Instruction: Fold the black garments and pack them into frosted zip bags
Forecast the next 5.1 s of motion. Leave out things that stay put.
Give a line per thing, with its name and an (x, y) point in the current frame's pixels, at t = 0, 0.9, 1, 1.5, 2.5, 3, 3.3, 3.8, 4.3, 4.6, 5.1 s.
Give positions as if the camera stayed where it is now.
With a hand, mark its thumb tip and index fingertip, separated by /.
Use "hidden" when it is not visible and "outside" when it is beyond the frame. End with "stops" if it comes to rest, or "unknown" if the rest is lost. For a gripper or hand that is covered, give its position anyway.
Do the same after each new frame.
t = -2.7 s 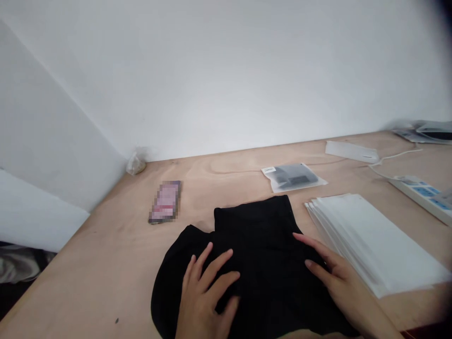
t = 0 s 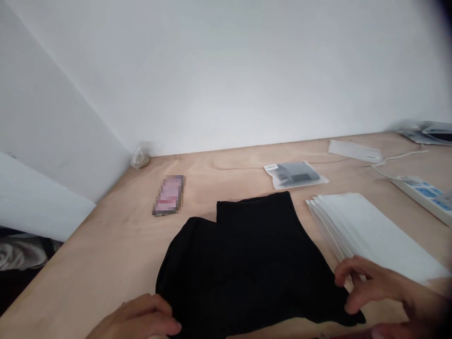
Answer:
frosted zip bag with label: (296, 175) (296, 175) (296, 175) (296, 175) (296, 175) (296, 175) (296, 175) (291, 186) (284, 201) (274, 288) (271, 299)
black garment: (298, 173) (298, 173) (298, 173) (298, 173) (298, 173) (298, 173) (298, 173) (293, 186) (285, 202) (267, 292) (264, 304)

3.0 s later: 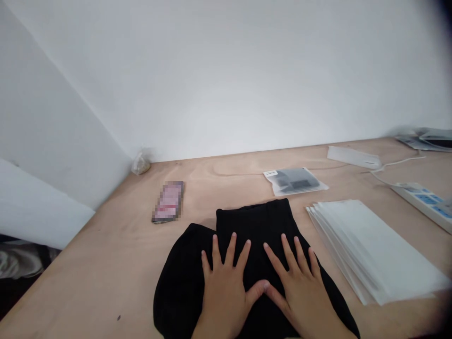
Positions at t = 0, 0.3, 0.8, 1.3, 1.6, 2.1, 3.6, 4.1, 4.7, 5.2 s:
frosted zip bag with label: (295, 182) (295, 182) (290, 193) (284, 209) (276, 302) (273, 314) (277, 279) (329, 261) (381, 243) (381, 243)
black garment: (297, 180) (297, 180) (292, 193) (286, 211) (268, 308) (265, 322) (275, 285) (218, 249) (246, 245) (255, 257)
right hand: (266, 283)/(266, 248) (298, 208)/(297, 199) unknown

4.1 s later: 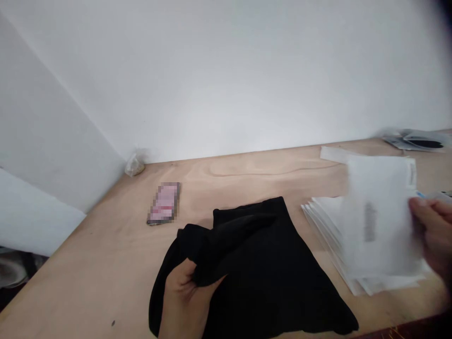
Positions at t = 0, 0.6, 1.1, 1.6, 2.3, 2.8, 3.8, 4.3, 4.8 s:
frosted zip bag with label: (329, 254) (370, 238) stops
black garment: (215, 247) (242, 243) (251, 254) (254, 269) (246, 274) (249, 279) (253, 262) (254, 267) (249, 276)
left hand: (229, 262)/(227, 259) (235, 268)/(254, 256) (243, 263)/(226, 238) (240, 287)/(247, 272) (185, 276)/(156, 262) (174, 279)/(170, 257) (220, 209)/(217, 202) (206, 241)/(212, 236) (160, 299)/(160, 270)

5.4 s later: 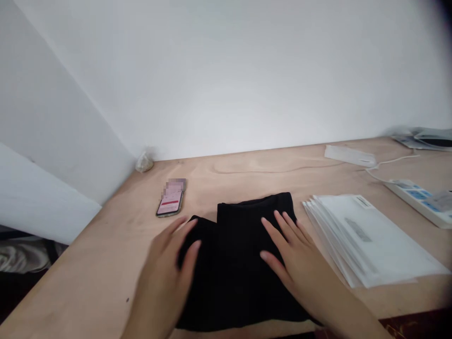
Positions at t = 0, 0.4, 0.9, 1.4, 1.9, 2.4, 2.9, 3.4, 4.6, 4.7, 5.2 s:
black garment: (244, 264) (257, 272) (251, 262) (249, 259) (250, 242) (245, 223) stops
left hand: (197, 241)/(194, 219) (252, 222)/(249, 211) (235, 218)/(230, 203) (227, 216)/(224, 204) (244, 252)/(244, 230) (243, 253)/(243, 230) (248, 251)/(255, 251) (247, 254)/(255, 252) (249, 256)/(258, 254) stops
right hand: (264, 247)/(262, 219) (251, 216)/(252, 201) (262, 212)/(271, 197) (262, 212)/(271, 197) (255, 253)/(255, 226) (256, 253)/(254, 226) (262, 253)/(250, 241) (263, 252)/(250, 240) stops

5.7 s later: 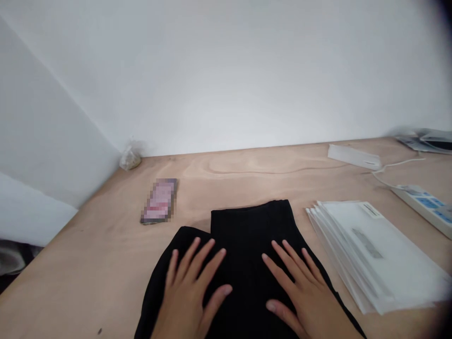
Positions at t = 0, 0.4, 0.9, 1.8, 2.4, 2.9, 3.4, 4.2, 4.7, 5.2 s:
black garment: (245, 273) (246, 275) (249, 306) (244, 305) (245, 303) (252, 293) (254, 293) (258, 316) stops
left hand: (223, 285)/(228, 253) (217, 291)/(208, 242) (223, 298)/(219, 255) (216, 296)/(204, 246) (216, 300)/(206, 245) (220, 218)/(218, 207) (220, 215)/(217, 206) (216, 240)/(226, 223) (214, 253)/(226, 254) (192, 303)/(210, 284)
right hand: (272, 298)/(263, 258) (277, 307)/(271, 258) (273, 311)/(267, 264) (267, 317)/(261, 269) (269, 326)/(261, 271) (286, 209)/(280, 198) (293, 215)/(290, 211) (309, 248)/(305, 245) (310, 247)/(304, 247) (324, 283)/(311, 273)

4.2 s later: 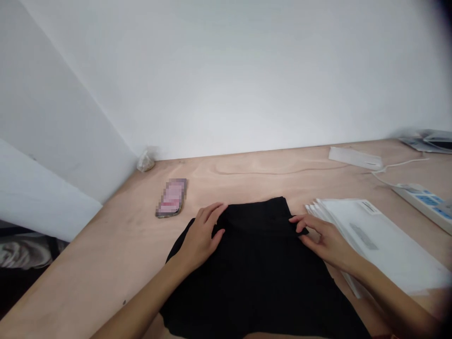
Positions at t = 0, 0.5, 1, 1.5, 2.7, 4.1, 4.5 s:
black garment: (254, 273) (255, 272) (256, 273) (255, 274) (249, 269) (256, 263) (238, 254)
left hand: (222, 227)/(230, 213) (220, 238)/(230, 240) (201, 277)/(216, 262) (168, 300)/(181, 293) (170, 268)/(161, 260) (239, 262)/(221, 238) (227, 252)/(204, 233)
right hand: (305, 236)/(301, 234) (306, 236)/(300, 235) (318, 266)/(306, 258) (346, 282)/(334, 274) (229, 270)/(225, 245) (277, 268)/(254, 253) (262, 271)/(239, 260)

